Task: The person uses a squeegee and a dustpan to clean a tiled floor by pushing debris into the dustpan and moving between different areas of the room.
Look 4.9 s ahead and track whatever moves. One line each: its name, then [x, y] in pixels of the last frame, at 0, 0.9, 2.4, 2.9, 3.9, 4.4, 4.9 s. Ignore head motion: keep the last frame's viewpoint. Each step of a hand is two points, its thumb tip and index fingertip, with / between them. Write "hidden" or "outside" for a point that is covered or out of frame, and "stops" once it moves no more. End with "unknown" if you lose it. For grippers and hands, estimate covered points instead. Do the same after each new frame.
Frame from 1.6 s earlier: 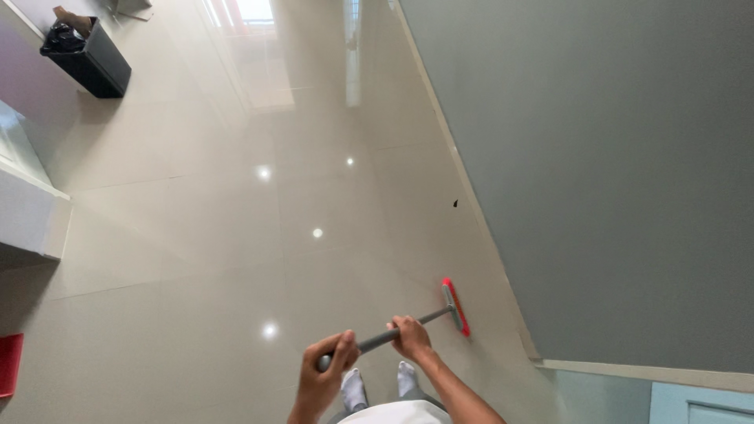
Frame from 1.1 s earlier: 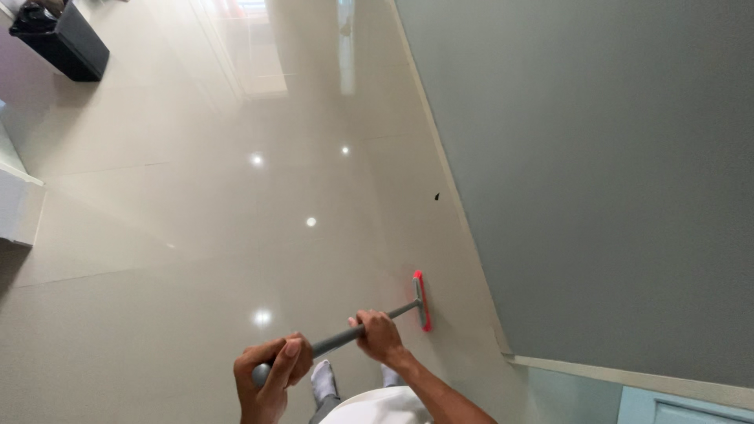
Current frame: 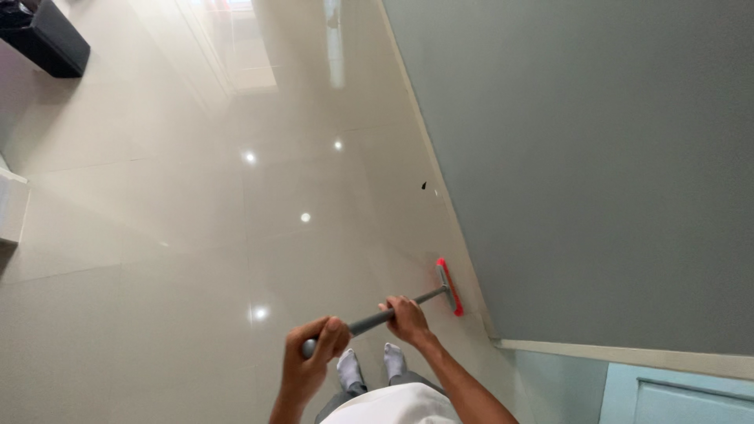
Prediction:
grey-handled squeegee with red head: [379, 318] [343, 347] [355, 365] [321, 365] [298, 371] [195, 393] [219, 382]
left hand: [336, 323]/[339, 351] [289, 354]/[297, 387] [309, 367]/[311, 403] [256, 372]/[263, 404] [210, 385]/[222, 412] [80, 422]/outside [121, 401]/outside
right hand: [381, 306]/[391, 314] [339, 336]/[356, 347] [360, 348]/[370, 359] [332, 349]/[342, 360] [317, 352]/[327, 360] [225, 365]/[239, 371] [250, 359]/[265, 366]

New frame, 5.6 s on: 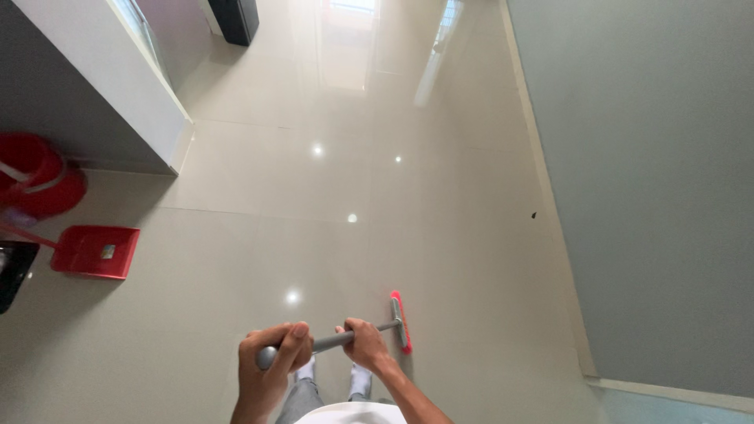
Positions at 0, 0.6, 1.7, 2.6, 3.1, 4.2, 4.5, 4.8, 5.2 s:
grey-handled squeegee with red head: [342, 338] [324, 327] [306, 324] [253, 325] [182, 311] [142, 294] [179, 298] [65, 281] [26, 273]
left hand: [300, 321]/[296, 360] [278, 303]/[272, 335] [254, 301]/[248, 330] [196, 301]/[191, 326] [73, 285]/[71, 324] [20, 257]/[25, 293] [89, 273]/[87, 301] outside outside
right hand: [336, 328]/[349, 338] [334, 320]/[343, 329] [323, 318]/[331, 327] [276, 321]/[284, 328] [211, 318]/[217, 316] [180, 294]/[195, 305] [216, 296]/[227, 305] [119, 280]/[132, 289] [90, 274]/[105, 285]

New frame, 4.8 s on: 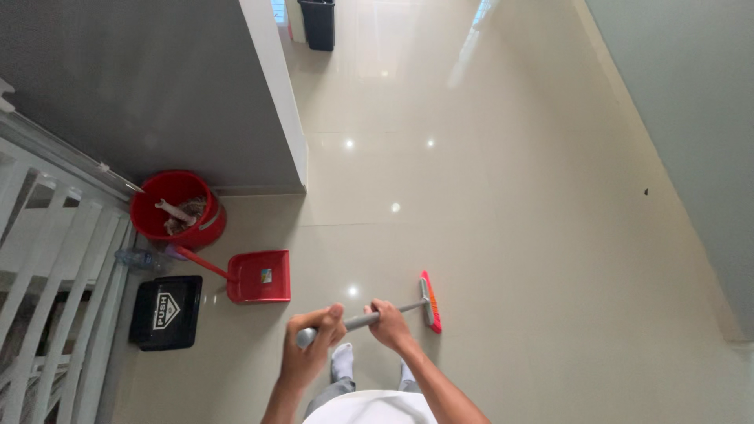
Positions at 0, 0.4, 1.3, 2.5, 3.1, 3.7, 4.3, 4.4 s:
grey-handled squeegee with red head: [368, 318] [353, 315] [272, 322] [238, 300] [137, 310] [181, 295] [176, 272] [216, 253]
left hand: [339, 308]/[337, 343] [317, 314]/[313, 347] [207, 324]/[215, 357] [148, 298]/[161, 323] [25, 312]/[17, 350] [80, 277]/[73, 313] outside/[51, 232] [100, 210]/[145, 216]
right hand: [366, 308]/[376, 315] [353, 306]/[366, 314] [282, 312]/[292, 318] [261, 294]/[274, 299] [179, 308]/[182, 302] [215, 294]/[221, 295] [171, 281]/[175, 270] [214, 257]/[213, 253]

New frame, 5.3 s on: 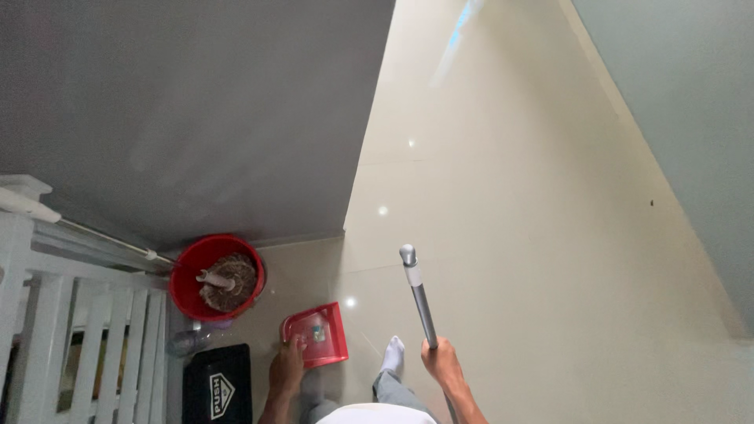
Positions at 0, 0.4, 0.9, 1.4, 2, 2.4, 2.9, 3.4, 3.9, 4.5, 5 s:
grey-handled squeegee with red head: [430, 336] [441, 310] [472, 266] [480, 215] [486, 147] [496, 99] [487, 55] [472, 20] outside outside outside
red long-handled dustpan: [316, 336] [333, 320] [386, 276] [409, 236] [397, 173] [412, 152] [406, 111] [400, 74] [405, 48] [383, 26] outside
left hand: [303, 344]/[297, 335] [312, 317]/[308, 308] [369, 267]/[365, 258] [394, 197]/[390, 189] [406, 119]/[396, 118] [411, 79]/[404, 79] [419, 20]/[412, 26] outside outside outside outside
right hand: [429, 342]/[429, 353] [438, 312]/[439, 324] [470, 268]/[469, 282] [479, 213]/[477, 225] [480, 147]/[485, 157] [490, 102]/[495, 109] [482, 56]/[489, 65] [466, 21]/[476, 27] outside outside outside

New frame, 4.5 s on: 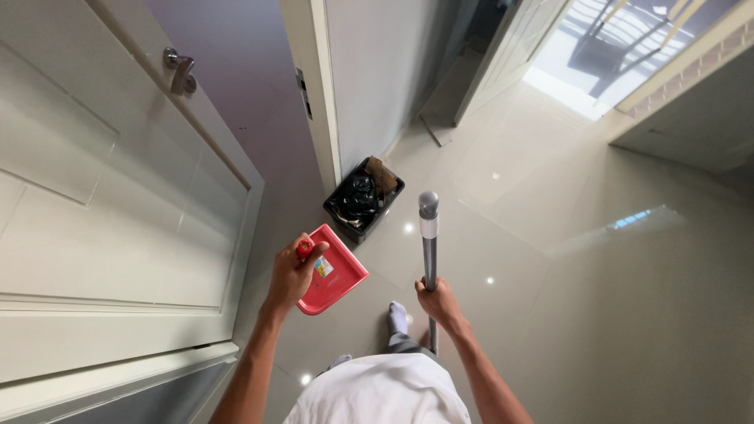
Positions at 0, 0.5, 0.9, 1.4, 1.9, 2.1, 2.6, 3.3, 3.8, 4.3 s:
grey-handled squeegee with red head: [430, 280] [432, 243] [437, 227] [456, 214] [459, 216] [461, 215] [464, 214] [508, 231] [551, 265] [559, 297]
red long-handled dustpan: [328, 271] [344, 221] [334, 202] [364, 184] [354, 188] [359, 192] [360, 184] [401, 217] [462, 251] [457, 254]
left hand: [326, 242]/[308, 261] [430, 263]/[413, 254] [449, 278]/[446, 273] [477, 299]/[471, 295] [467, 279]/[462, 283] [475, 282]/[468, 285] [477, 286]/[467, 289] [493, 293]/[488, 288] [480, 243]/[463, 244] [462, 234]/[447, 238]
right hand: [420, 282]/[427, 298] [427, 245]/[434, 255] [430, 230]/[439, 241] [442, 222]/[457, 231] [445, 221]/[462, 229] [449, 219]/[465, 228] [452, 218]/[468, 227] [489, 232]/[500, 244] [534, 256]/[544, 273] [548, 285]/[550, 303]

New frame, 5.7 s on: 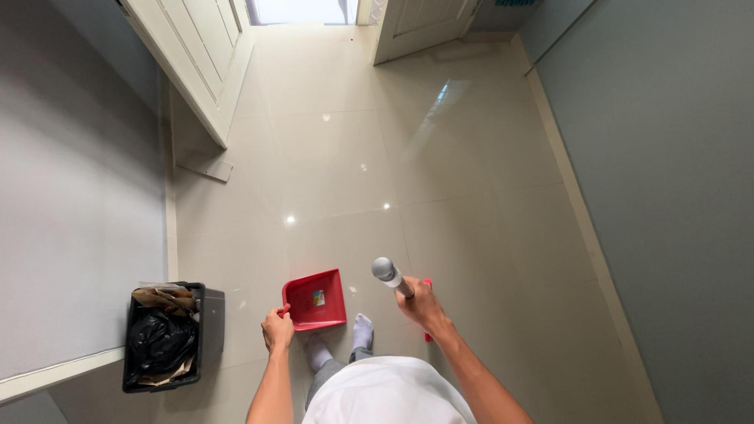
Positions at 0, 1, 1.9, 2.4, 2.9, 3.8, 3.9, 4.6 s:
grey-handled squeegee with red head: [406, 291] [405, 290] [349, 333] [429, 315] [399, 325] [438, 305] [434, 313] [498, 294]
left hand: [287, 308]/[283, 305] [391, 280]/[388, 279] [279, 334]/[296, 360] [400, 326]/[399, 341] [397, 334]/[388, 367] [453, 302]/[444, 336] [446, 308]/[433, 349] [516, 298]/[504, 321]
right hand: [402, 289]/[406, 298] [405, 291]/[406, 292] [348, 327]/[355, 323] [424, 307]/[429, 299] [386, 317]/[388, 312] [420, 300]/[421, 294] [412, 307]/[414, 302] [481, 290]/[481, 284]

